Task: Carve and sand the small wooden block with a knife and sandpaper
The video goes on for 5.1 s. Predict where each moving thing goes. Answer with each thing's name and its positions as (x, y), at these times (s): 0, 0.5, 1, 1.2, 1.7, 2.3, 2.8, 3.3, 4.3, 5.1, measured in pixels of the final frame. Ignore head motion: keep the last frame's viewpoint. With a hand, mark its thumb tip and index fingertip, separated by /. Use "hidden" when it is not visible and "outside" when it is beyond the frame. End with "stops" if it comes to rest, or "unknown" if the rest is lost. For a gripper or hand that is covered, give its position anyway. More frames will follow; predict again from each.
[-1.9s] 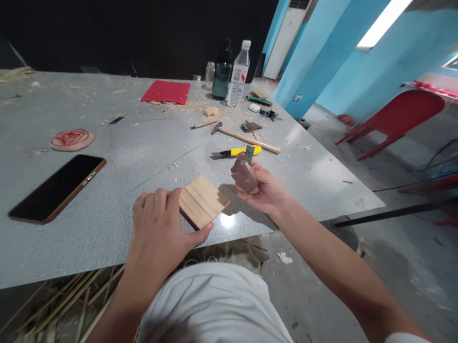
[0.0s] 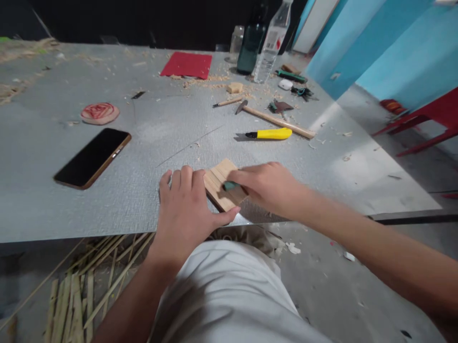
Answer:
small wooden block: (225, 186) (227, 189) (225, 179) (232, 185) (231, 188) (233, 185) (219, 179) (221, 133) (204, 138) (215, 139)
curled green sandpaper: (230, 185) (215, 161) (263, 170) (240, 153) (235, 175) (263, 201) (227, 177) (261, 121) (223, 119) (240, 123)
left hand: (232, 204)/(207, 178) (233, 205)/(207, 178) (239, 204)/(204, 178) (240, 207)/(207, 186) (230, 207)/(218, 162) (231, 205)/(222, 155) (229, 197)/(207, 173) (215, 154)/(215, 116) (209, 141)/(210, 127) (208, 147)/(218, 137)
right hand: (244, 187)/(231, 187) (226, 161)/(219, 162) (267, 175)/(251, 175) (252, 156)/(236, 151) (245, 169)/(224, 168) (277, 195)/(247, 207) (250, 185)/(219, 187) (274, 123)/(247, 109) (236, 133)/(218, 108) (249, 136)/(229, 106)

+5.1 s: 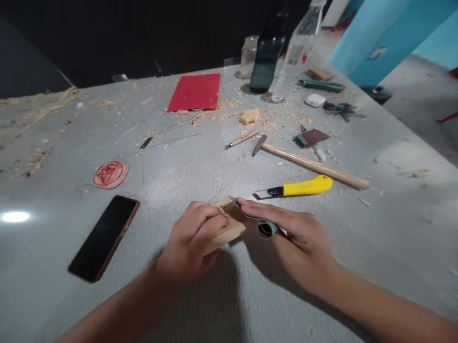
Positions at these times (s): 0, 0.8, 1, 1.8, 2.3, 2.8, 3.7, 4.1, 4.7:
small wooden block: (226, 223) (223, 264) (223, 254) (209, 239) (211, 224) (221, 228) (221, 237) (216, 240) (188, 220)
curled green sandpaper: (258, 221) (284, 284) (273, 314) (264, 278) (242, 257) (237, 220) (223, 234) (216, 239) (249, 275)
left hand: (218, 233)/(228, 227) (200, 271)/(209, 285) (203, 255)/(212, 266) (209, 245)/(190, 246) (223, 237)/(210, 221) (216, 219)/(211, 211) (199, 205)/(230, 209) (188, 204)/(228, 209) (147, 189)/(206, 192)
right hand: (272, 225)/(241, 212) (288, 266)/(265, 284) (284, 305)/(257, 326) (295, 290)/(249, 299) (268, 255)/(233, 268) (254, 231)/(221, 221) (237, 242)/(206, 237) (232, 246)/(200, 242) (251, 262)/(219, 286)

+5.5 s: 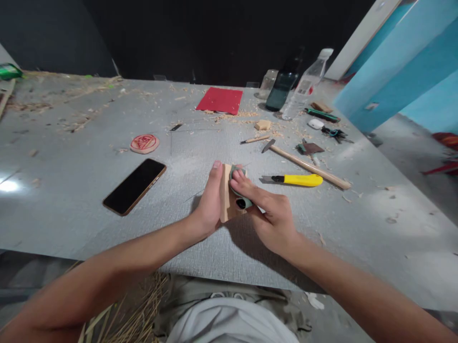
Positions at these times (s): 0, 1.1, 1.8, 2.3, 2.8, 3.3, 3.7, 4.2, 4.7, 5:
small wooden block: (230, 194) (231, 191) (227, 187) (223, 188) (228, 187) (231, 196) (225, 184) (230, 194) (226, 184) (234, 193)
curled green sandpaper: (240, 190) (241, 186) (269, 180) (235, 197) (273, 186) (244, 190) (249, 232) (252, 192) (250, 210) (266, 179)
left hand: (215, 161)/(243, 168) (213, 161)/(241, 169) (211, 155)/(243, 165) (210, 158)/(237, 168) (211, 157)/(244, 167) (218, 164)/(246, 177) (208, 154)/(241, 165) (220, 162)/(249, 175) (213, 156)/(239, 167) (224, 163)/(249, 179)
right hand: (250, 202)/(232, 183) (251, 199)/(233, 177) (277, 186)/(258, 167) (247, 209)/(223, 192) (276, 191)/(267, 170) (253, 201)/(235, 185) (265, 235)/(233, 221) (264, 198)/(245, 180) (264, 213)/(242, 200) (274, 191)/(259, 170)

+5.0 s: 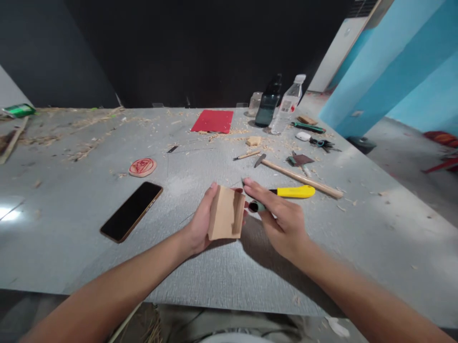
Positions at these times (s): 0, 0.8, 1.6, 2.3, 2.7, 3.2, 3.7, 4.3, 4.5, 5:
small wooden block: (227, 213) (219, 206) (221, 212) (220, 209) (223, 213) (231, 218) (216, 204) (219, 214) (217, 208) (227, 214)
curled green sandpaper: (253, 199) (252, 206) (236, 216) (247, 216) (242, 217) (245, 216) (235, 232) (231, 213) (228, 234) (228, 236)
left hand: (215, 184)/(240, 197) (203, 178)/(231, 186) (209, 181)/(236, 190) (208, 180)/(234, 189) (216, 181)/(237, 191) (222, 188)/(237, 200) (202, 178)/(226, 188) (207, 182)/(231, 191) (203, 178)/(227, 188) (219, 185)/(224, 184)
right hand: (262, 209)/(244, 192) (263, 212)/(244, 196) (246, 223)/(226, 211) (261, 217)/(239, 205) (255, 218)/(233, 206) (254, 216)/(233, 204) (248, 234)/(224, 229) (242, 223)/(220, 210) (244, 240)/(215, 237) (243, 239)/(215, 235)

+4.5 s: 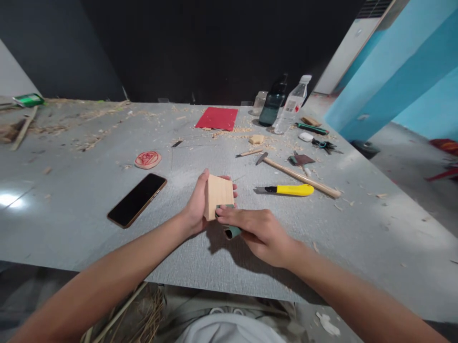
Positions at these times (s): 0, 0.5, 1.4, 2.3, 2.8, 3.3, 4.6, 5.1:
small wooden block: (219, 197) (229, 204) (234, 211) (231, 201) (231, 203) (235, 197) stops
curled green sandpaper: (229, 221) (229, 223) (238, 207) (248, 193) (244, 199) (247, 196) (244, 194) (245, 193)
left hand: (207, 169)/(230, 180) (222, 177)/(227, 176) (165, 197)/(154, 177) (224, 225)/(225, 207) (224, 228)/(223, 204) (218, 228)/(219, 197) (247, 238)/(268, 231) unknown
right hand: (243, 229)/(217, 222) (243, 227)/(216, 221) (244, 213)/(227, 204) (255, 200)/(241, 186) (254, 204)/(239, 202) (254, 206)/(240, 195) (249, 205)/(236, 197) (251, 203)/(235, 193)

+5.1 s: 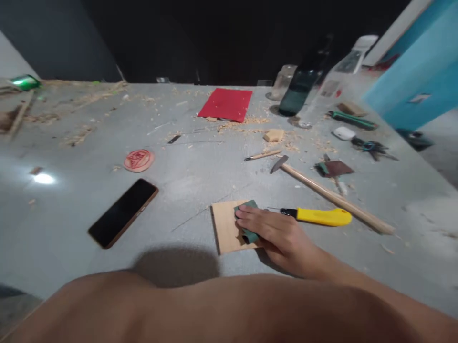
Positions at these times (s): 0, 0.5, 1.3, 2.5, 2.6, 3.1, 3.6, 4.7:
small wooden block: (234, 227) (234, 227) (233, 228) (222, 230) (221, 225) (218, 213) (230, 232) (226, 228)
curled green sandpaper: (248, 221) (247, 221) (247, 219) (256, 226) (255, 226) (257, 223) (256, 226) (251, 245)
right hand: (255, 234)/(234, 223) (252, 237)/(235, 226) (258, 230)/(239, 221) (266, 228)/(246, 218) (265, 228)/(246, 218) (265, 224)/(246, 214) (268, 240)/(249, 223) (267, 265)/(241, 248)

